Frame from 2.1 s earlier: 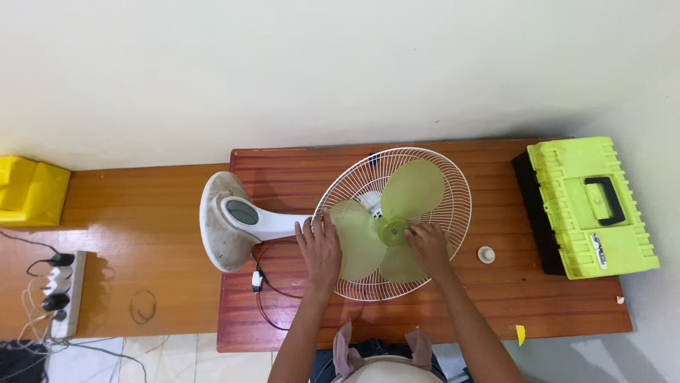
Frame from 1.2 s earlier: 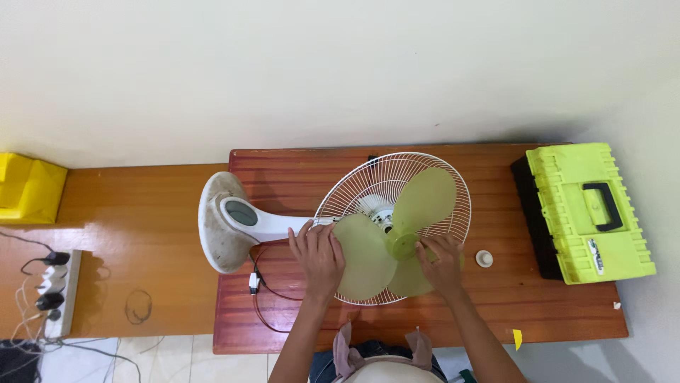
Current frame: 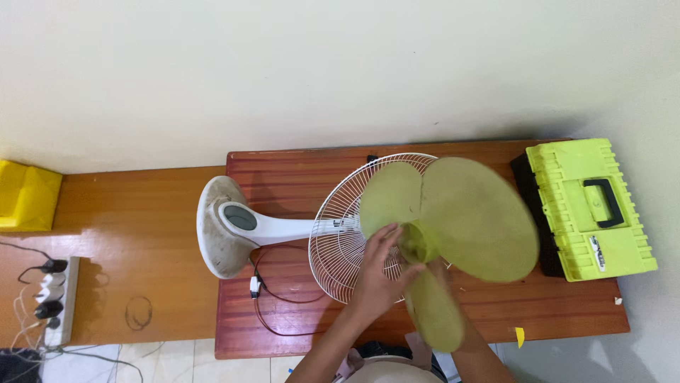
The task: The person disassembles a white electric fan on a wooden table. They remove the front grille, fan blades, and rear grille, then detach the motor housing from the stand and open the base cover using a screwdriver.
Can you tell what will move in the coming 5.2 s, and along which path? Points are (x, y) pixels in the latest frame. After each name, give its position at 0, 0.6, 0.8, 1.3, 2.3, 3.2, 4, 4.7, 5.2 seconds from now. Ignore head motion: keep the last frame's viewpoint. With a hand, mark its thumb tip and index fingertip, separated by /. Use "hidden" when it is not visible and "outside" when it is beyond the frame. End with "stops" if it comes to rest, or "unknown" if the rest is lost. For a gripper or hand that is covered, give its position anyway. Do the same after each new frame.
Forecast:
green three-blade fan propeller: (421, 243) (411, 236) (409, 232) (438, 212) (534, 180) (467, 191) (462, 195) stops
white wire rear grille: (372, 229) (372, 229) (372, 229) (372, 229) (409, 224) (381, 233) (368, 237) stops
white star-shaped lock nut: hidden hidden hidden hidden (386, 233) (386, 233) (374, 241) (376, 238) (380, 239)
left hand: (420, 271)/(400, 229) (371, 251)/(365, 238) (365, 241)/(363, 228) (388, 236)/(384, 224) (330, 246)/(310, 241) (299, 247)/(297, 244) (301, 241)/(294, 229) stops
right hand: (423, 245)/(408, 248) (426, 246)/(428, 238) (436, 258)/(440, 244) (476, 271)/(475, 263) (550, 236)/(549, 233) (484, 233)/(483, 230) (362, 249)/(379, 229) (373, 254)/(367, 235) (376, 249)/(372, 232)

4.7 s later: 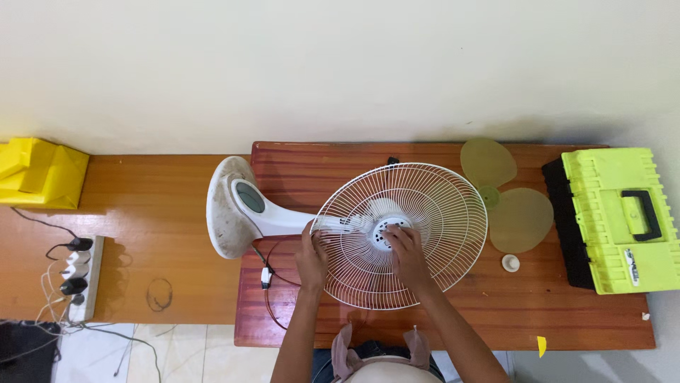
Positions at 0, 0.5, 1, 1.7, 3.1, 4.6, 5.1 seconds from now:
right hand: (391, 252)/(387, 232) (395, 247)/(392, 229) (386, 246)/(400, 229) (387, 246)/(390, 229) (387, 251)/(402, 229) (395, 253)/(384, 243) (389, 247)/(387, 233)

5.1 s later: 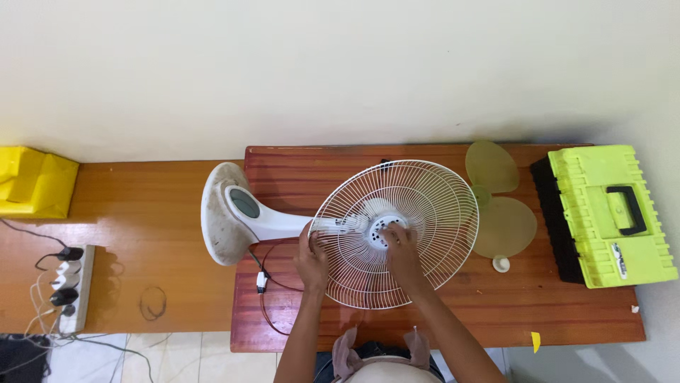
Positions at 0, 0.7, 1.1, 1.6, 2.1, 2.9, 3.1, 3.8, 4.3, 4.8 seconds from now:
white wire rear grille: (390, 233) (392, 235) (392, 235) (393, 235) (392, 235) (390, 235) (388, 236) (388, 252) (390, 259) (390, 268)
white fan stand with motor: (278, 224) (278, 224) (278, 224) (278, 224) (278, 224) (278, 224) (278, 224) (283, 227) (287, 233) (283, 238)
white star-shaped lock nut: (392, 234) (392, 238) (394, 240) (394, 239) (392, 238) (409, 251) (450, 254) (476, 281) (481, 278) (483, 285)
left hand: (314, 238)/(309, 220) (315, 241)/(311, 222) (316, 240)/(311, 223) (315, 241)/(312, 222) (315, 240)/(311, 221) (315, 242)/(310, 222) (314, 239)/(307, 224) (316, 246)/(311, 237) (318, 252)/(312, 235) (309, 265)/(314, 254)
right hand: (384, 248)/(381, 233) (382, 252)/(379, 238) (387, 252)/(381, 240) (387, 257)/(377, 246) (383, 251)/(377, 236) (398, 260)/(410, 237) (438, 260)/(456, 242) (483, 264)/(486, 262) (471, 265)/(463, 267) (474, 277)/(466, 278)

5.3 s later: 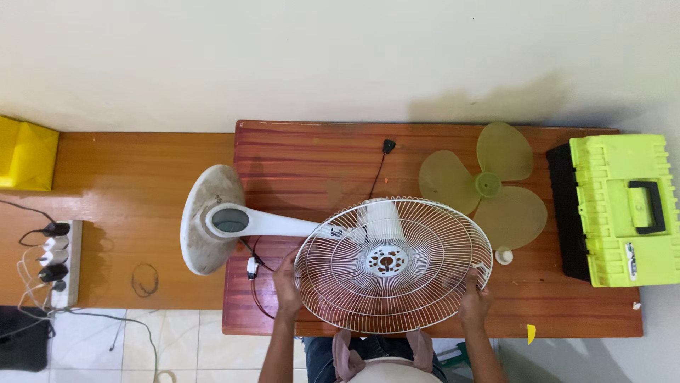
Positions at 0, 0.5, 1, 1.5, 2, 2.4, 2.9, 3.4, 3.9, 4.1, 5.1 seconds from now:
white wire rear grille: (387, 261) (388, 254) (432, 210) (407, 170) (371, 186) (329, 196) (345, 195) (307, 212) (338, 241) (369, 259) (396, 260)
white fan stand with motor: (276, 224) (273, 224) (290, 196) (321, 196) (321, 206) (309, 212) (311, 203) stops
left hand: (289, 261)/(302, 247) (314, 228)/(313, 216) (342, 203)/(340, 188) (361, 194)/(363, 182) (335, 213)/(342, 203) (305, 210)/(318, 203) (221, 265)/(241, 240) (231, 282)/(226, 261) (208, 318)/(217, 295) (234, 320)/(246, 292) (328, 275)/(339, 267)
right hand: (473, 269)/(464, 267) (477, 267)/(468, 264) (523, 251)/(507, 249) (500, 220)/(491, 212) (479, 213)/(470, 209) (446, 214)/(435, 210) (446, 225)/(444, 213) (442, 242)/(434, 230) (478, 274)/(469, 256) (471, 298)/(468, 282) (379, 339)/(354, 315)

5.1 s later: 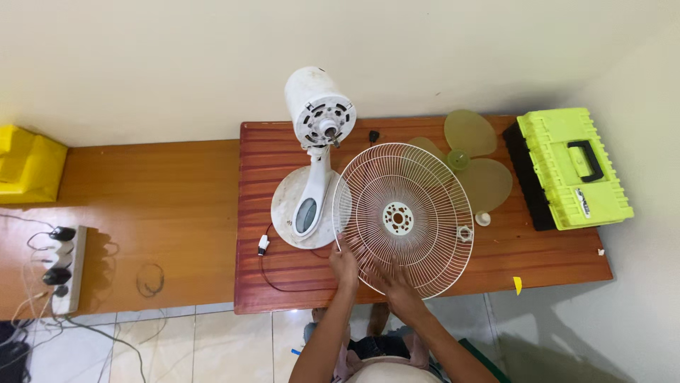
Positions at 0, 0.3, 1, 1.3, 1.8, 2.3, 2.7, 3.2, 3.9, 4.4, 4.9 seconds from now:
white wire rear grille: (398, 218) (393, 221) (407, 200) (412, 193) (401, 195) (388, 186) stops
white fan stand with motor: (319, 172) (319, 172) (319, 172) (319, 172) (319, 172) (325, 171) (316, 174) (303, 167) (310, 171) (312, 186) (316, 193)
power cord with white switch: (263, 244) (263, 244) (263, 244) (263, 244) (263, 244) (260, 243) (231, 243) (84, 277) (153, 250) (145, 259) (141, 254)
left hand: (339, 236)/(347, 233) (338, 245)/(340, 241) (355, 252)/(353, 243) (346, 251)/(345, 248) (293, 233)/(291, 228) (274, 258)/(276, 244) (227, 261)/(230, 249) (81, 287)/(85, 277) (184, 249)/(174, 238) (238, 212)/(263, 216) (182, 176)/(192, 171)
right hand: (390, 292)/(365, 269) (388, 301)/(365, 280) (407, 267)/(376, 247) (402, 252)/(377, 234) (371, 261)/(368, 232) (309, 169)/(326, 165) (302, 166)/(313, 169) (290, 159)/(300, 157) (293, 169)/(307, 161) (291, 186)/(297, 173) (298, 194)/(305, 182)

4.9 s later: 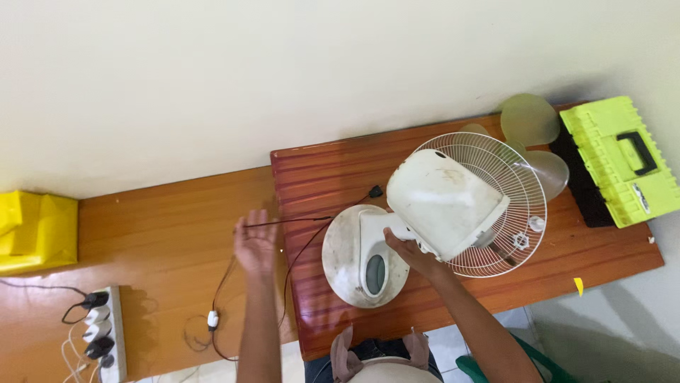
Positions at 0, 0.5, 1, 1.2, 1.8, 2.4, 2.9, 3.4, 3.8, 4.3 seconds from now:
white fan stand with motor: (391, 226) (357, 214) (361, 207) (357, 208) (344, 238) (327, 250) (317, 254) (316, 259) (315, 266) (315, 259)
power cord with white switch: (212, 319) (178, 346) (154, 290) stops
left hand: (239, 225)/(245, 216) (149, 302)/(171, 287) (221, 257)/(195, 244) (318, 235)/(289, 203) (365, 265)/(338, 205) (326, 256)/(317, 232) (304, 256)/(315, 234) (307, 264)/(319, 242) (311, 280)/(317, 252) (318, 271)/(323, 244)
right hand: (383, 234)/(385, 219) (349, 216)/(361, 199) (352, 211)/(360, 192) (352, 215)/(356, 199) (344, 234)/(348, 218) (349, 248)/(343, 240) (394, 247)/(409, 218) (393, 253)/(409, 228) (400, 250)/(405, 231) (399, 250)/(406, 233)

